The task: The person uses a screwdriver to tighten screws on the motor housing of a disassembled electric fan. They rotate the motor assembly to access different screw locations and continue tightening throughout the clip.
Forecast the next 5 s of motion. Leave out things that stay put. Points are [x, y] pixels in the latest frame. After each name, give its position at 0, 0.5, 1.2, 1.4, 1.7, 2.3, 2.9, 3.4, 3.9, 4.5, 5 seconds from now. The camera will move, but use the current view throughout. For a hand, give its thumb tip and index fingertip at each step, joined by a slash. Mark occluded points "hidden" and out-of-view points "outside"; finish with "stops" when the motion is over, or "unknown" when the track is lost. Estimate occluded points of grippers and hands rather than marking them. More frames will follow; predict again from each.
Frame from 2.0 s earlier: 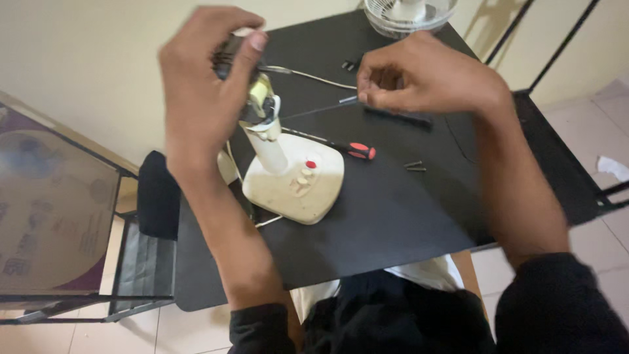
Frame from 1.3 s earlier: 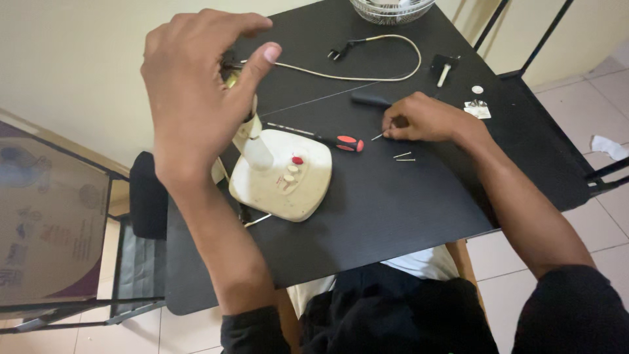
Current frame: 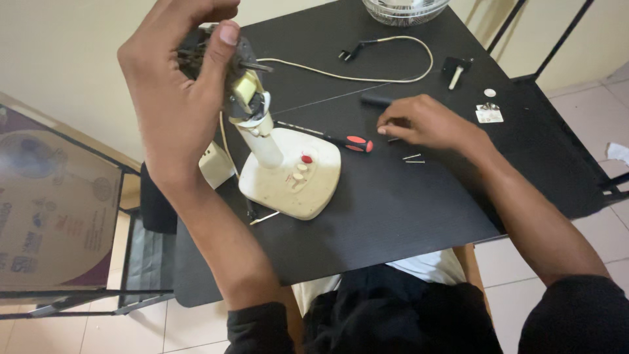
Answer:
red and black screwdriver: [327, 137] [329, 139] [346, 129] [331, 156] [324, 175] [334, 132] [355, 100] [354, 98] [358, 99] stops
metal fan motor assembly: [228, 65] [227, 71] [230, 78] [229, 81] [225, 81] [221, 77] [225, 81] stops
left hand: [231, 29]/[224, 11] [224, 59]/[205, 25] [226, 63]/[229, 42] [222, 53]/[226, 36] [193, 38]/[210, 29] [242, 87]/[211, 22] [240, 60]/[230, 31] [241, 59]/[232, 32] [244, 62]/[235, 31] stops
right hand: [381, 132]/[381, 126] [348, 153]/[335, 124] [344, 149]/[344, 142] [337, 171]/[320, 154] [346, 190]/[324, 164] [371, 144]/[349, 112] [387, 114]/[369, 86] [387, 112]/[367, 85] [385, 111]/[365, 86] [398, 119]/[392, 91] [390, 69]/[423, 106]

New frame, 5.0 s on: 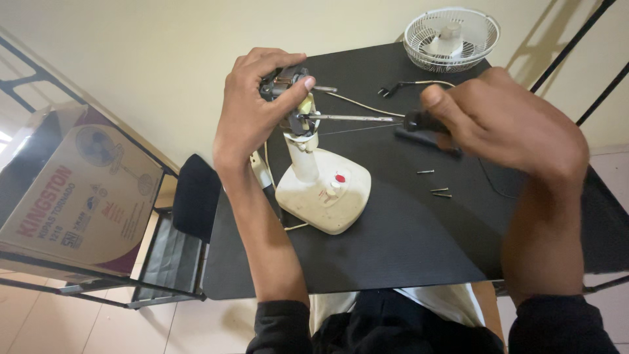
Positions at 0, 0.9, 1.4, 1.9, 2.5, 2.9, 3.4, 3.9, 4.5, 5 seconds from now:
left hand: [309, 84]/[301, 60] [309, 84]/[300, 59] [310, 83]/[300, 60] [308, 82]/[302, 58] [307, 82]/[299, 60] [306, 82]/[298, 60] [303, 78]/[293, 61] [300, 72]/[289, 59] [304, 75]/[296, 59] [304, 75]/[297, 58]
right hand: [426, 99]/[451, 133] [438, 106]/[421, 97] [426, 131]/[416, 92] [410, 125]/[442, 109] [414, 145]/[421, 117] [410, 139]/[396, 107] [404, 143]/[400, 110] [410, 132]/[400, 98] [428, 128]/[398, 105] [413, 122]/[394, 118]

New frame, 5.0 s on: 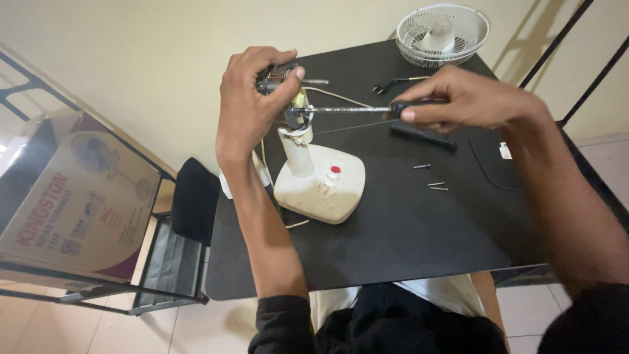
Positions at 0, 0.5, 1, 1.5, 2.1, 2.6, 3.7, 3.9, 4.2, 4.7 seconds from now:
red and black screwdriver: [390, 109] [393, 113] [397, 118] [390, 118] [391, 125] [389, 130] [396, 115] [393, 116] [398, 109] [396, 119]
left hand: [300, 75]/[293, 59] [303, 77]/[298, 56] [303, 79]/[275, 33] [288, 108]/[275, 70] [293, 105]/[278, 76] [295, 101]/[276, 75] [298, 101]/[276, 80] [295, 100]/[274, 77] [296, 102]/[274, 79] [298, 102]/[275, 83]
right hand: [407, 118]/[388, 116] [406, 133]/[402, 110] [406, 120]/[419, 140] [399, 123]/[388, 122] [405, 144]/[399, 120] [421, 171]/[384, 121] [416, 138]/[399, 108] [422, 138]/[394, 107] [426, 93]/[396, 98] [414, 123]/[392, 111]

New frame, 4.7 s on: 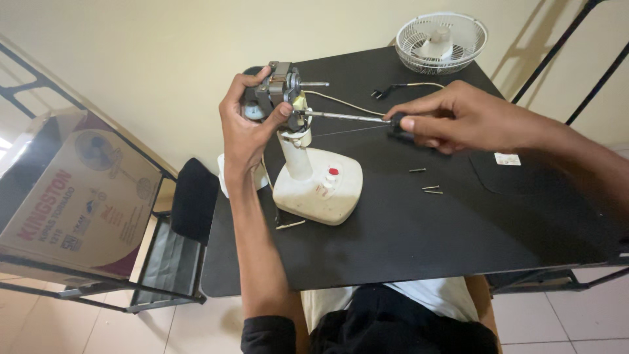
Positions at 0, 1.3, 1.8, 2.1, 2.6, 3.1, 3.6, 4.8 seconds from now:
red and black screwdriver: [389, 121] [394, 116] [399, 112] [410, 97] [409, 87] [401, 105] [395, 108] [393, 112]
left hand: [294, 103]/[272, 84] [298, 120]/[274, 71] [299, 120]/[268, 73] [302, 120]/[264, 74] [303, 121]/[268, 74] [302, 124]/[272, 75] [301, 118]/[276, 73] [299, 118]/[274, 73]
right hand: [407, 124]/[386, 113] [408, 127]/[390, 111] [414, 133]/[397, 105] [429, 94]/[437, 112] [428, 108]/[427, 83] [414, 112]/[405, 114] [409, 128]/[403, 95] [426, 134]/[404, 104]

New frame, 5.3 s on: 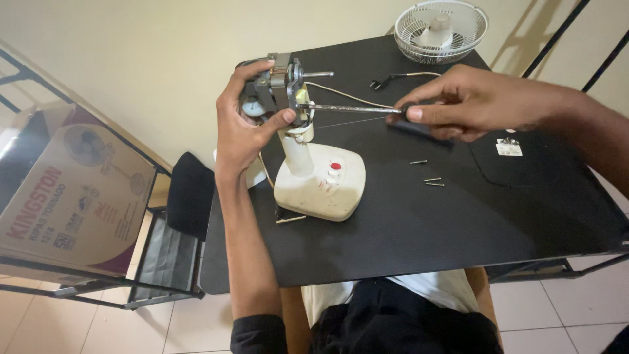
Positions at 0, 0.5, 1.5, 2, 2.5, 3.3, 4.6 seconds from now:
red and black screwdriver: [397, 111] [400, 108] [401, 112] [401, 114] [406, 106] [406, 104] [417, 92]
right hand: [412, 117]/[395, 116] [416, 129]/[397, 94] [421, 141]/[400, 104] [418, 132]/[398, 110] [423, 107]/[409, 91] [426, 128]/[408, 94] [425, 106]/[433, 96]

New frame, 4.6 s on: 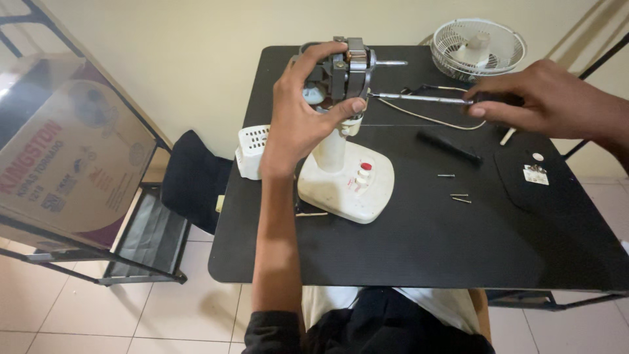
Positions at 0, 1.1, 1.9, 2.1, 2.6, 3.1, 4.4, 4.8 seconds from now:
right hand: [474, 117]/[480, 108] [496, 119]/[496, 110] [486, 104]/[487, 130] [479, 119]/[489, 98] [492, 99]/[482, 93] [484, 119]/[488, 81] [501, 98]/[478, 89] [497, 108]/[491, 118]

